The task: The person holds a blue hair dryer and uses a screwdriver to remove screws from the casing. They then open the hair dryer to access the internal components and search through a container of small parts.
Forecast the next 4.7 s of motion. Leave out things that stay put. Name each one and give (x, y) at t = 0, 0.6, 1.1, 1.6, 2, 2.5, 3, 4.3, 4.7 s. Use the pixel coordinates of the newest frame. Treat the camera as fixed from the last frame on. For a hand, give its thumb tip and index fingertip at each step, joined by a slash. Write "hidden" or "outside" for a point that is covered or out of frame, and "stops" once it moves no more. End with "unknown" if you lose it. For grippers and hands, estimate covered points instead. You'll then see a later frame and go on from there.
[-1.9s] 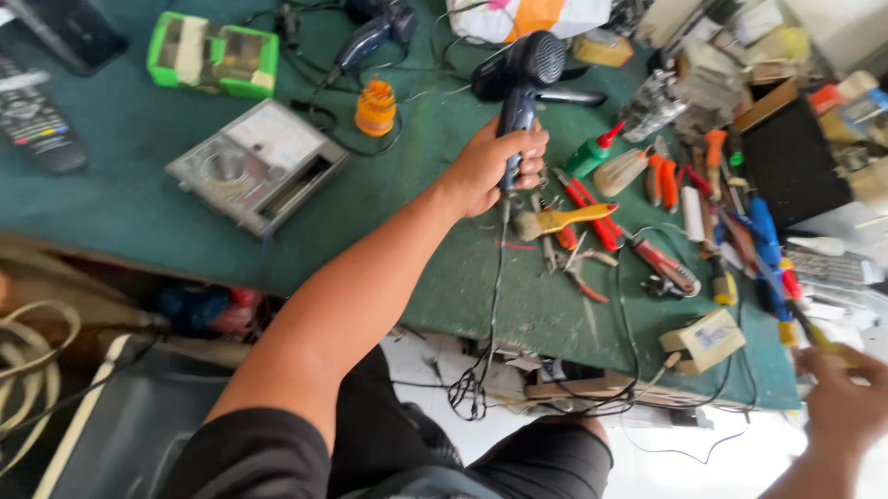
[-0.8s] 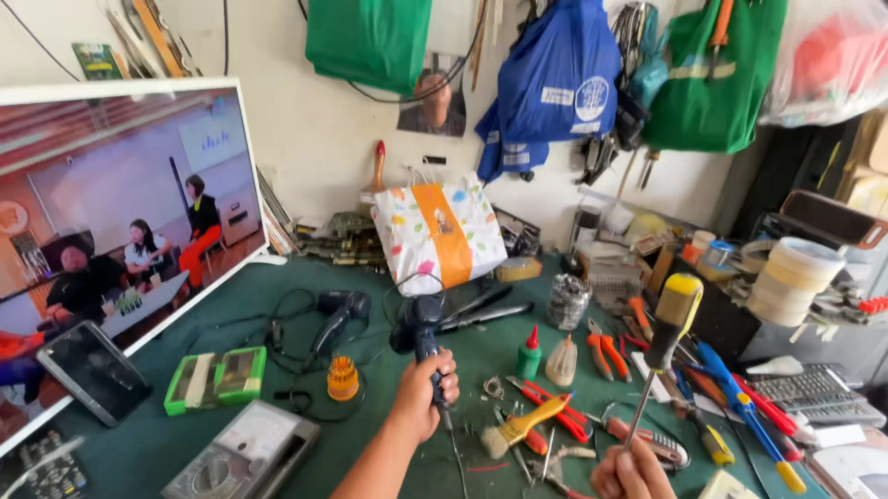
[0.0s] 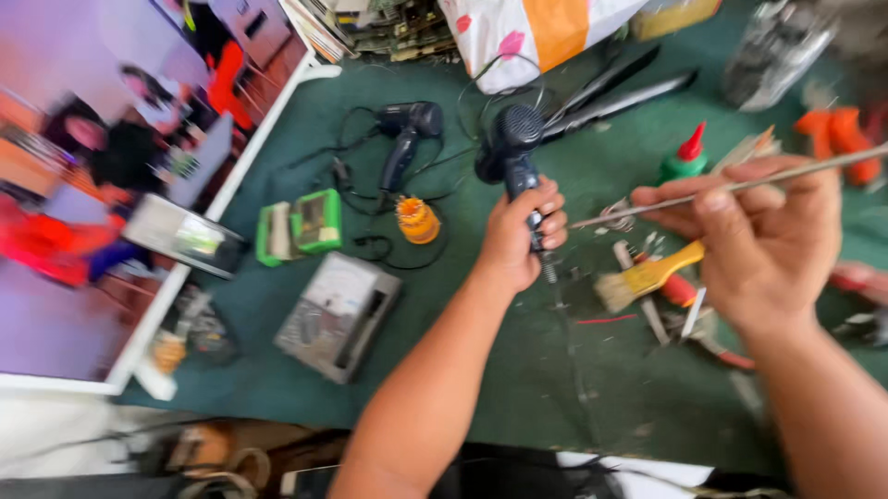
blue hair dryer: (515, 164) (523, 156) (526, 157) (519, 162) (526, 163) (523, 169) (532, 172) (459, 140) (455, 143)
long screwdriver with black and yellow handle: (819, 166) (854, 159) (865, 181) (839, 147) (862, 147) (844, 139) (842, 128) hidden hidden
left hand: (549, 189)/(539, 189) (560, 188)/(549, 190) (566, 189)/(554, 189) (567, 191)/(552, 192) (569, 194)/(554, 197) (571, 197)/(556, 198) (577, 205)/(561, 201) (512, 197)/(492, 175) (440, 151)/(478, 174)
right hand: (705, 194)/(732, 179) (679, 200)/(703, 189) (657, 213)/(690, 202) (680, 190)/(674, 169) (703, 183)/(714, 186) (706, 175)/(716, 175) (703, 171)/(712, 178) unknown

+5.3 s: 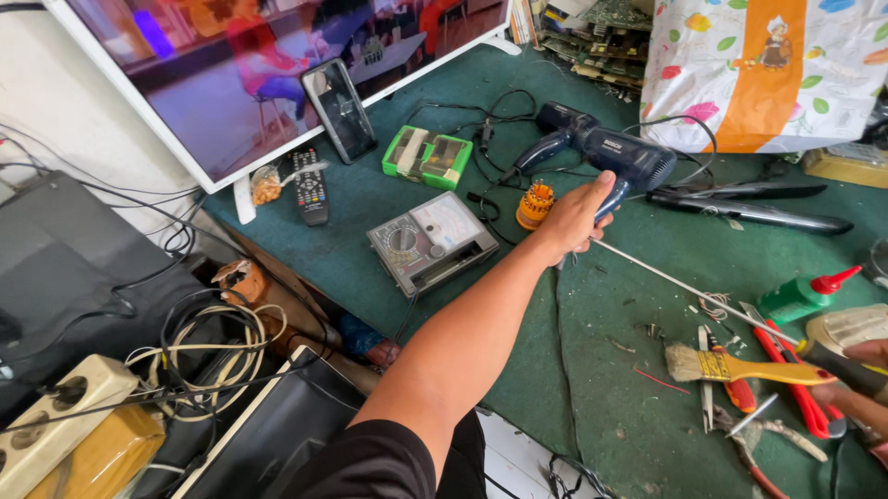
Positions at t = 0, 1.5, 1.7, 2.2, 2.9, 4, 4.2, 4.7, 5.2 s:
long screwdriver with black and yellow handle: (777, 333) (768, 353) (761, 358) (770, 350) (761, 357) (779, 358) (781, 350) (773, 356) (773, 352)
right hand: (815, 390)/(850, 354) (790, 374)/(796, 389) (766, 407)/(800, 377) (800, 359)/(795, 385) (779, 379)/(785, 402) (786, 376)/(799, 406) (795, 368)/(795, 384) (773, 396)/(805, 370) (794, 364)/(805, 409)

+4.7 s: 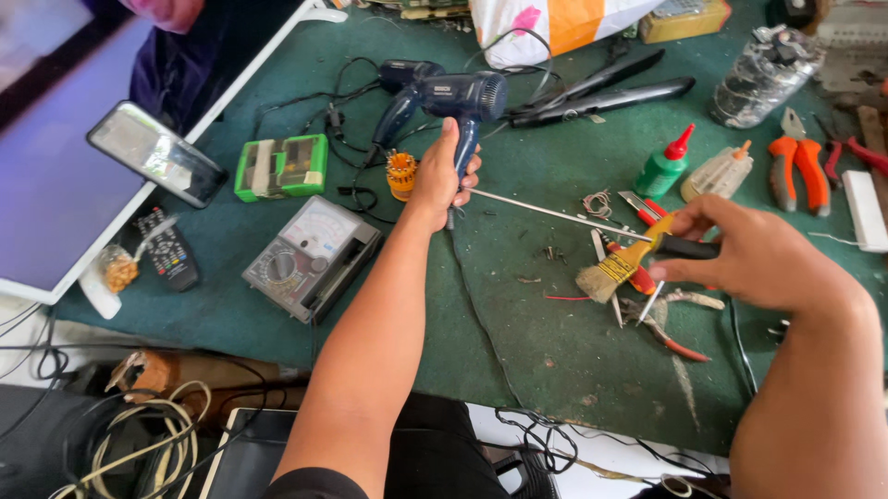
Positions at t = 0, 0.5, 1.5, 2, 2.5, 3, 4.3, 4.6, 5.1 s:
blue hair dryer: (466, 111) (469, 111) (473, 105) (487, 111) (482, 109) (482, 101) (605, 178) (614, 172) (581, 156)
long screwdriver with black and yellow handle: (644, 238) (639, 236) (618, 229) (624, 219) (629, 221) (671, 213) (715, 125) stops
left hand: (449, 118)/(475, 150) (455, 126)/(480, 150) (459, 119)/(487, 146) (470, 123)/(497, 149) (464, 117)/(491, 144) (467, 109)/(497, 116) (564, 187)/(606, 222) (568, 181)/(613, 211) (545, 168)/(592, 185)
right hand: (656, 274)/(678, 238) (665, 237)/(687, 274) (626, 238)/(631, 242) (628, 223)/(648, 233) (616, 227)/(645, 238) (652, 219)/(678, 240) (643, 207)/(668, 147) (649, 195)/(676, 137) (636, 197)/(659, 140)

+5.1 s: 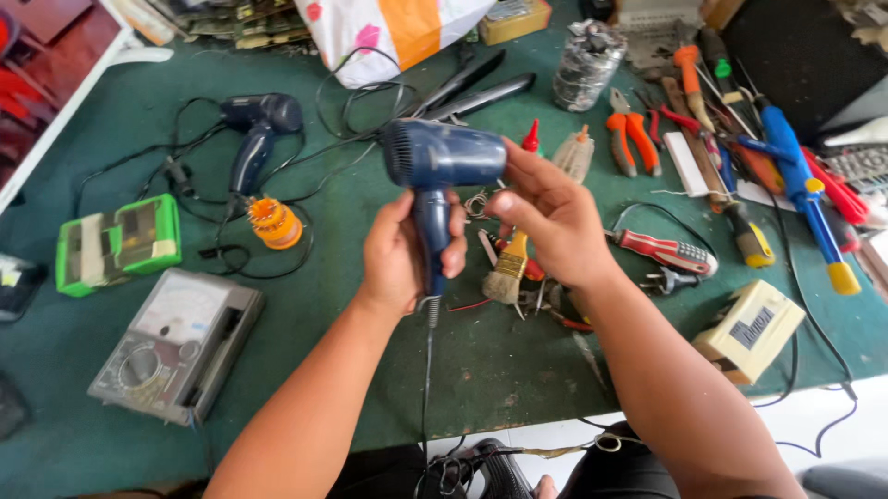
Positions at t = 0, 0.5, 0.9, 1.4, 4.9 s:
blue hair dryer: (437, 173) (415, 184) (419, 199) (408, 171) hidden
clear container of small parts: (588, 67) (588, 67) (588, 67) (588, 67) (418, 175)
left hand: (407, 192)/(456, 199) (396, 198)/(437, 211) (402, 205)/(440, 235) (386, 193)/(429, 201) (354, 145)/(365, 127)
right hand: (496, 203)/(502, 145) (479, 250)/(481, 173) (481, 267)/(479, 201) (474, 239)/(474, 171) (434, 195)/(461, 182)

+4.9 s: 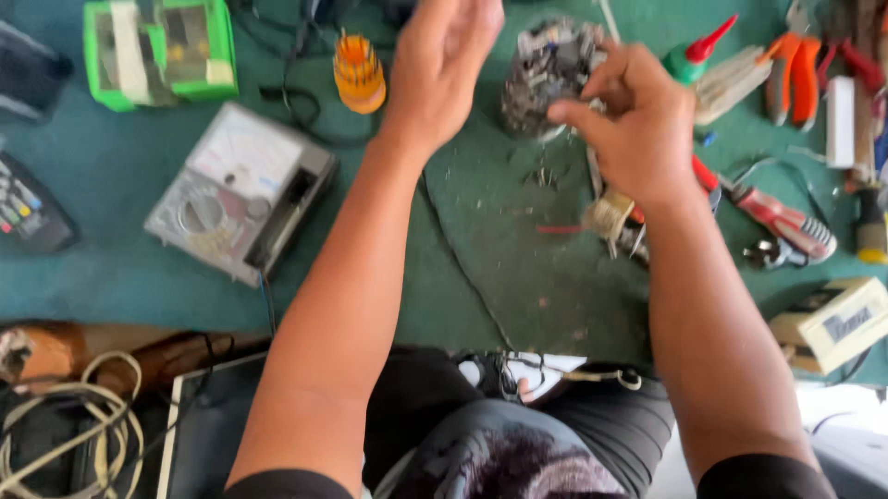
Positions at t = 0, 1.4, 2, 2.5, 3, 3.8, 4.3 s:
small metal component with white tip: hidden hidden hidden (522, 58) (498, 162) (498, 188) (498, 188)
left hand: (500, 17)/outside (537, 95)/(519, 41) (530, 67)/(544, 48) (500, 46)/(512, 38) (498, 132)/(503, 139) (539, 83)/(551, 51) (513, 41)/(516, 31)
right hand: (555, 109)/(598, 102) (567, 145)/(598, 88) (589, 123)/(615, 71) (588, 115)/(605, 85) (591, 118)/(605, 87) (540, 153)/(603, 58) (525, 141)/(606, 38)

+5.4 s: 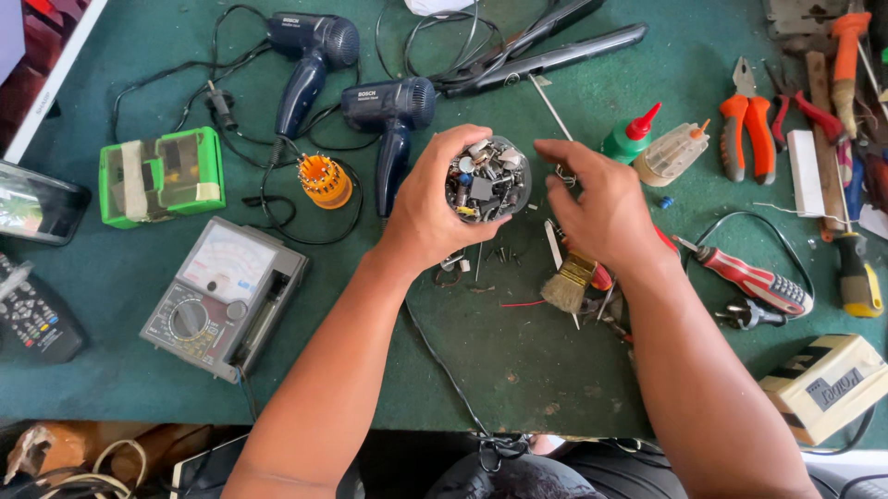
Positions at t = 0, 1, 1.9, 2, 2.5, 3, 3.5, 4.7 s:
small white component: hidden hidden hidden hidden (502, 284) (533, 291) stops
small black and white component: hidden hidden hidden hidden hidden (514, 218) (479, 273) (479, 273)
left hand: (512, 210)/(481, 131) (507, 213)/(481, 128) (505, 222)/(502, 157) (507, 224)/(501, 156) (503, 222)/(486, 147) (504, 224)/(492, 151) (511, 224)/(488, 150) (503, 223)/(498, 156)
right hand: (550, 181)/(538, 149) (494, 228)/(499, 205) (521, 200)/(520, 179) (519, 208)/(520, 190) (512, 270)/(493, 268) (525, 225)/(522, 203) (508, 266)/(512, 247) (513, 222)/(492, 217)

